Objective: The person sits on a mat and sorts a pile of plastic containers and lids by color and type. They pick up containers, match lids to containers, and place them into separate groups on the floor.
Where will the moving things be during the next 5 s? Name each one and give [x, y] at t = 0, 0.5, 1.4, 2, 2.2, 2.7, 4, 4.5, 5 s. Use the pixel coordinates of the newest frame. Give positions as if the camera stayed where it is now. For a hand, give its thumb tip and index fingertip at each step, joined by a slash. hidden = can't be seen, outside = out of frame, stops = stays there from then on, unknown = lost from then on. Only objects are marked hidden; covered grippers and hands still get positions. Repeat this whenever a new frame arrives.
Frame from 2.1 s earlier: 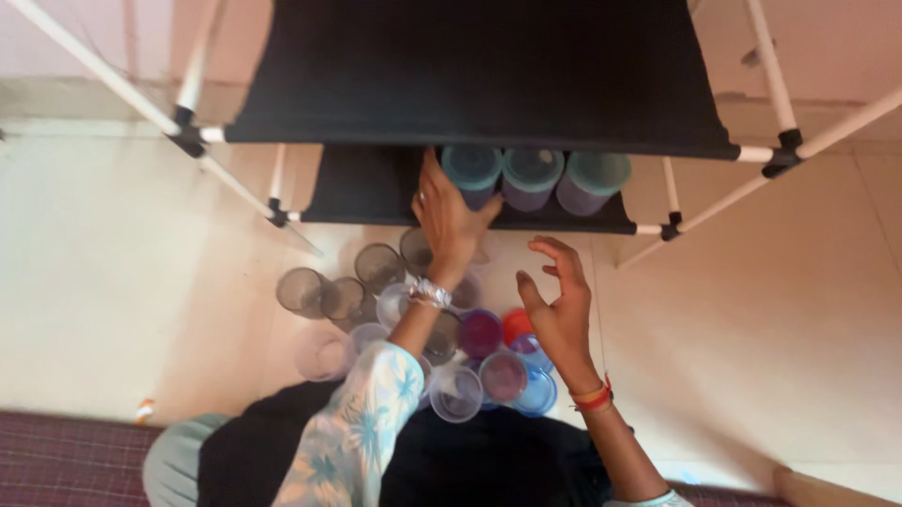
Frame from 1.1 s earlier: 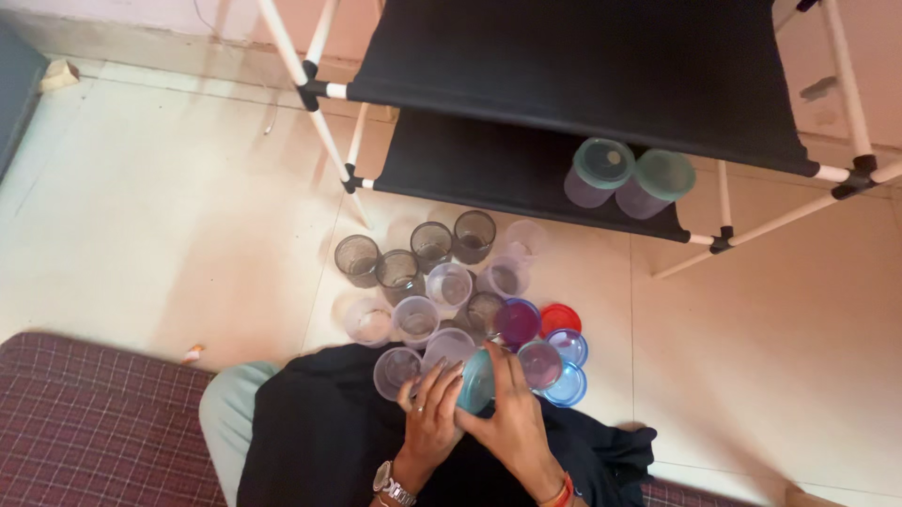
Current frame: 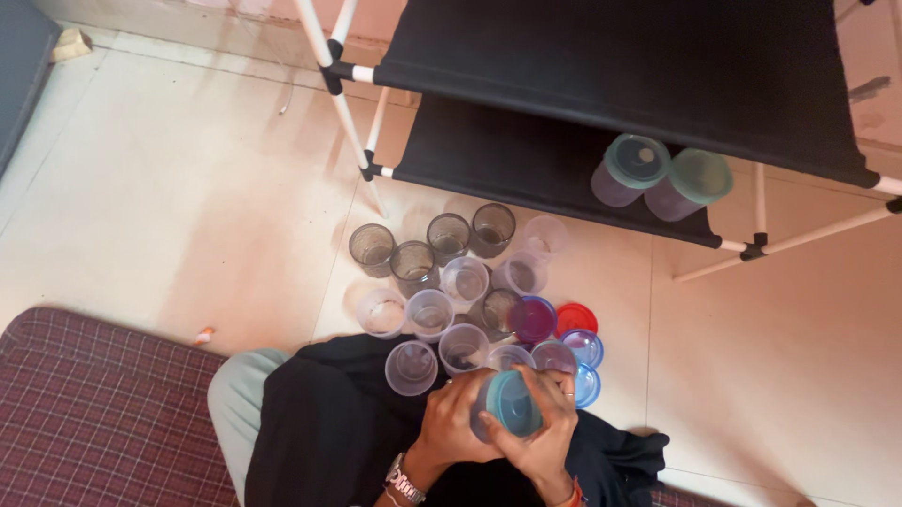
clear plastic container: [486, 410] [484, 419] [487, 461] [490, 427] [490, 426] [484, 401] [343, 321] [335, 319] [335, 319]
teal lid: [513, 403] [513, 413] [520, 432] [513, 409] [517, 408] [572, 380] [564, 365] [557, 365] [557, 365]
left hand: [511, 428]/[489, 371] [507, 462]/[510, 403] [493, 422]/[526, 434] [511, 456]/[491, 416] [505, 455]/[503, 420] [489, 435]/[496, 380] [357, 320]/[319, 321] [424, 350]/[382, 316] [485, 391]/[459, 345]
right hand: [486, 415]/[518, 368] [488, 433]/[506, 378] [538, 469]/[493, 401] [500, 418]/[512, 386] [511, 415]/[518, 387] [613, 378]/[569, 367] [575, 383]/[592, 356] [588, 254]/[622, 198] [590, 195]/[628, 145]

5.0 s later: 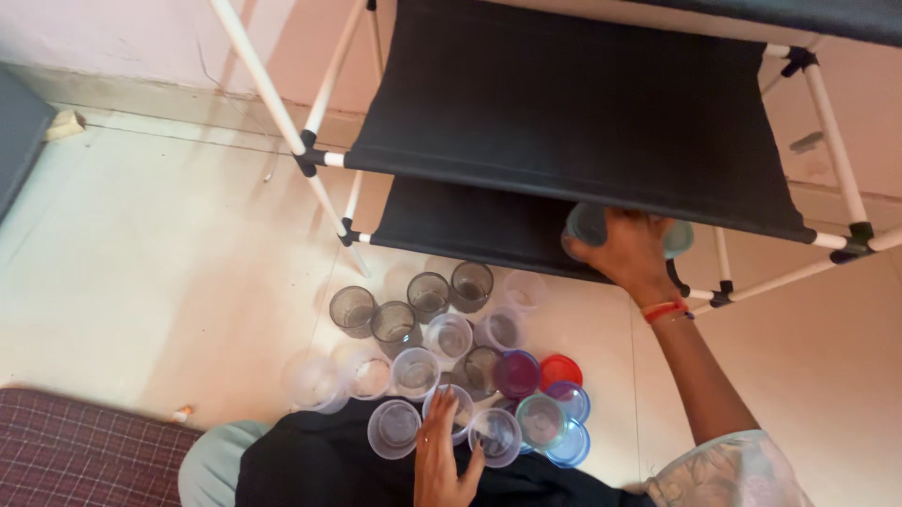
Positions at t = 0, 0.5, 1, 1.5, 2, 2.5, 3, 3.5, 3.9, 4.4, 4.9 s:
clear plastic container: [584, 239] [478, 396] [486, 445] [489, 463] [485, 459] [489, 461] [492, 473] [486, 487] outside [448, 484] [435, 421]
teal lid: [598, 223] [509, 399] [505, 439] [514, 455] [507, 450] [516, 454] [517, 466] [513, 479] [501, 500] [522, 469] [550, 438]
left hand: [477, 445]/[448, 398] [487, 445]/[455, 411] [501, 463]/[477, 422] [511, 481]/[481, 432] [508, 474]/[483, 429] [510, 474]/[490, 435] [516, 481]/[488, 437] outside/[497, 447] outside/[486, 490] [420, 479]/[481, 477] [449, 454]/[430, 397]
right hand: [566, 245]/[598, 198] [488, 417]/[510, 358] [491, 450]/[508, 409] [503, 454]/[517, 423] [502, 453]/[511, 416] [505, 452]/[516, 421] [500, 465]/[514, 430] [494, 494]/[501, 443] outside/[482, 472] [549, 464]/[504, 432] [584, 439]/[582, 417]

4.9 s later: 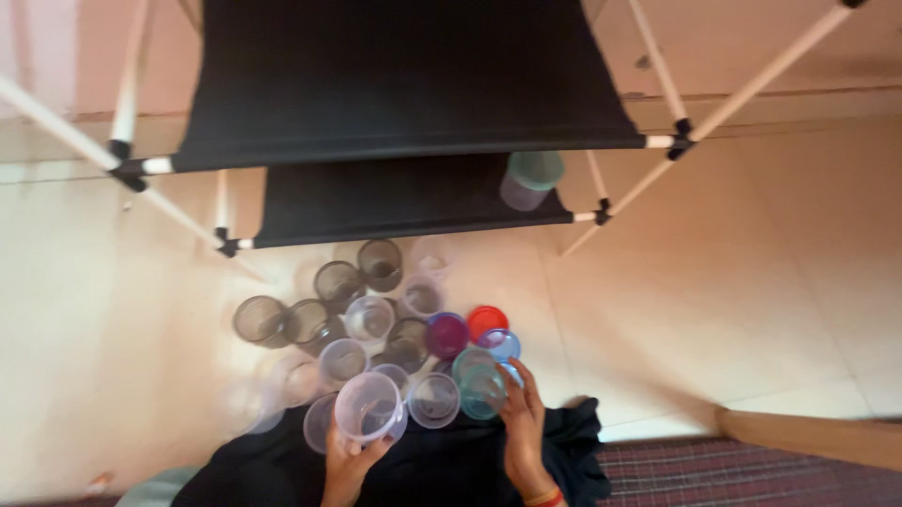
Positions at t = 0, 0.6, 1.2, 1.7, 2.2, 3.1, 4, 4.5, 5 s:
clear plastic container: [369, 410] [335, 397] [332, 388] stops
teal lid: [482, 390] [479, 374] [477, 365] stops
clear plastic container: [523, 189] [523, 189] [523, 189] [523, 186] [430, 323] [405, 403] [409, 412] [416, 416] [399, 414]
green lid: [536, 168] [536, 168] [536, 168] [537, 165] [463, 342] [434, 402] [437, 402] [439, 405] [509, 388]
left hand: [390, 437]/[361, 387] [361, 412]/[303, 384] [377, 408]/[307, 399] [414, 403]/[364, 386] [446, 392]/[404, 370] [421, 413]/[395, 386] [431, 412]/[398, 386] [444, 421]/[401, 391] [382, 423]/[405, 404]
right hand: [513, 381]/[509, 361] [487, 396]/[495, 366] [522, 212]/[566, 171] [511, 177]/[561, 144] [437, 369]/[491, 309] [418, 425]/[445, 363] [431, 422]/[445, 367] [433, 422]/[445, 374] [550, 382]/[496, 357]

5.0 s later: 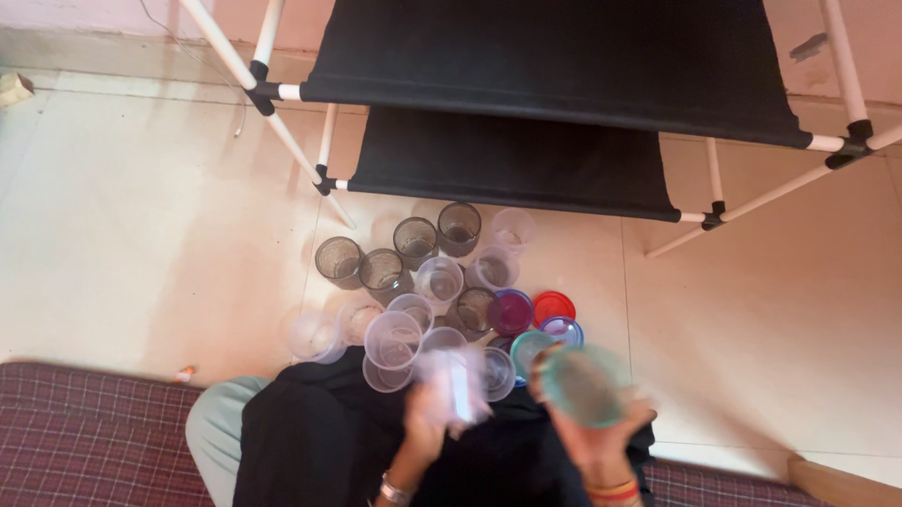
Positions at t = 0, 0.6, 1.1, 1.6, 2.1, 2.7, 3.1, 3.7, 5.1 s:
clear plastic container: [452, 386] [448, 385] [499, 383] [500, 391] [478, 380] [509, 364] [566, 356] [622, 290] [625, 268]
green lid: [581, 386] [583, 332] [598, 338] [598, 338] [606, 342] [604, 301] [632, 269] stops
left hand: [435, 390]/[459, 377] [471, 422]/[443, 356] [507, 414]/[476, 346] [503, 418]/[480, 356] [490, 406]/[458, 351] [512, 391]/[489, 335] [557, 394]/[551, 320] [582, 267]/[587, 276] [581, 310]/[575, 296]
right hand: [622, 388]/[565, 350] [613, 328]/[584, 321] [509, 415]/[542, 355] [487, 432]/[521, 367] [621, 343]/[629, 336] [620, 302]/[628, 298] [550, 406]/[576, 335] [610, 307]/[641, 274] [590, 322]/[629, 294]

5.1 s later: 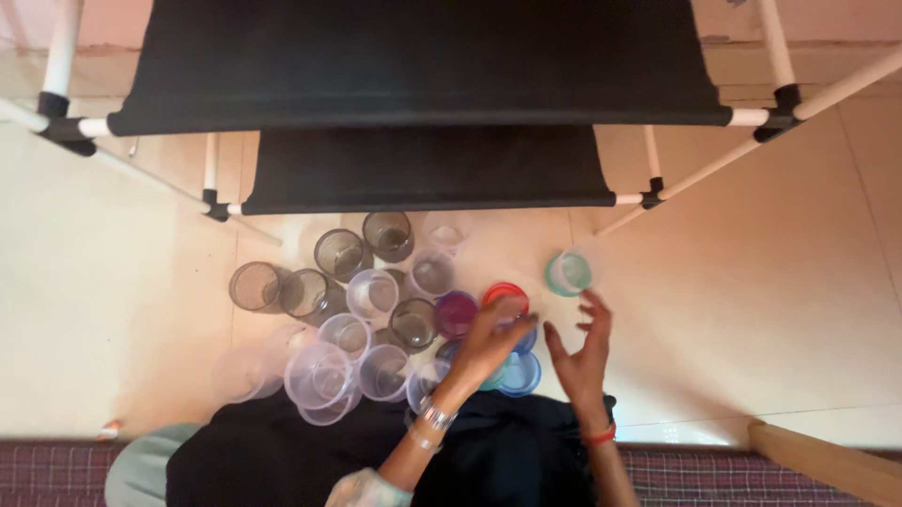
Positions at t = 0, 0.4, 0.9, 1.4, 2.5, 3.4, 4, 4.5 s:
teal lid: hidden hidden hidden hidden [480, 356] [480, 356] [487, 374] [512, 381]
clear plastic container: [320, 376] [320, 376] [322, 379] [484, 353] [607, 314] stops
teal lid: [490, 375] [490, 375] [490, 366] [518, 363] [599, 320] [597, 312] stops
left hand: [532, 320]/[527, 301] [403, 429]/[361, 415] [360, 389]/[271, 374] [506, 383]/[442, 320] [513, 380]/[468, 316] [434, 393]/[416, 372] [442, 346]/[385, 303] [453, 298]/[418, 244]
right hand: [547, 328]/[586, 294] [482, 400]/[504, 340] [484, 395]/[507, 341] [491, 389]/[537, 331] [575, 325]/[630, 308] [504, 372]/[529, 355] [509, 377]/[517, 369] [544, 375]/[533, 367]

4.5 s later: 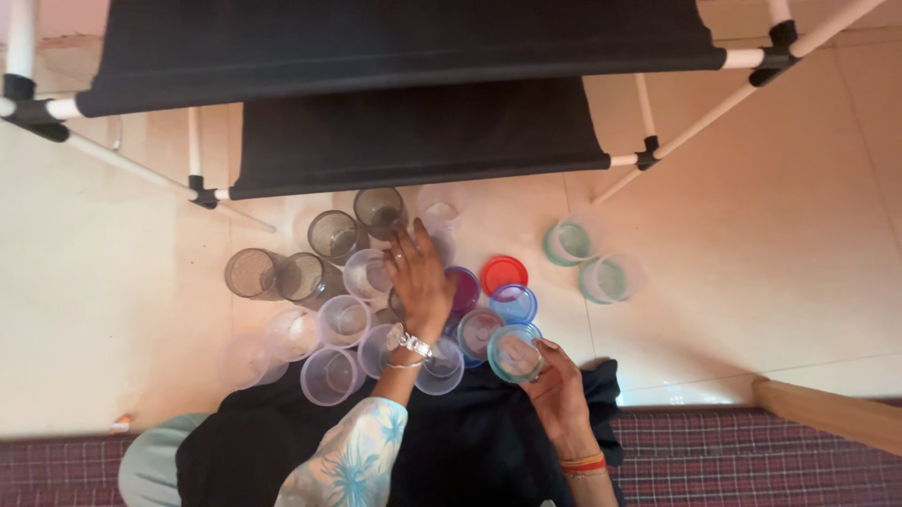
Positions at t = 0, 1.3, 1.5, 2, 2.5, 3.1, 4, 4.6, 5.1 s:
teal lid: [516, 353] [570, 346] [593, 338] [585, 327] stops
clear plastic container: [435, 249] [575, 342] [597, 334] [591, 324] stops
smoky grey container: [399, 303] [399, 303] [399, 303] [399, 303] [399, 303] [410, 304] [442, 329] [476, 280] [502, 229]
translucent grey lid: [481, 334] [481, 334] [481, 334] [481, 334] [481, 334] [474, 333] [468, 339] [493, 292] [507, 244]
left hand: [453, 273]/[415, 219] [554, 378]/[529, 291] [549, 368]/[523, 290] [491, 346]/[473, 298] [381, 321]/[351, 288] [434, 323]/[385, 274] [461, 350]/[409, 294] [491, 302]/[451, 248] [515, 252]/[481, 199]
right hand: [548, 347]/[537, 339] [598, 352]/[584, 332] [615, 348]/[601, 330] [603, 353]/[598, 334] [587, 372]/[599, 363] [488, 339]/[500, 329] [490, 344]/[479, 338] [517, 303]/[508, 293] [529, 256]/[521, 247]

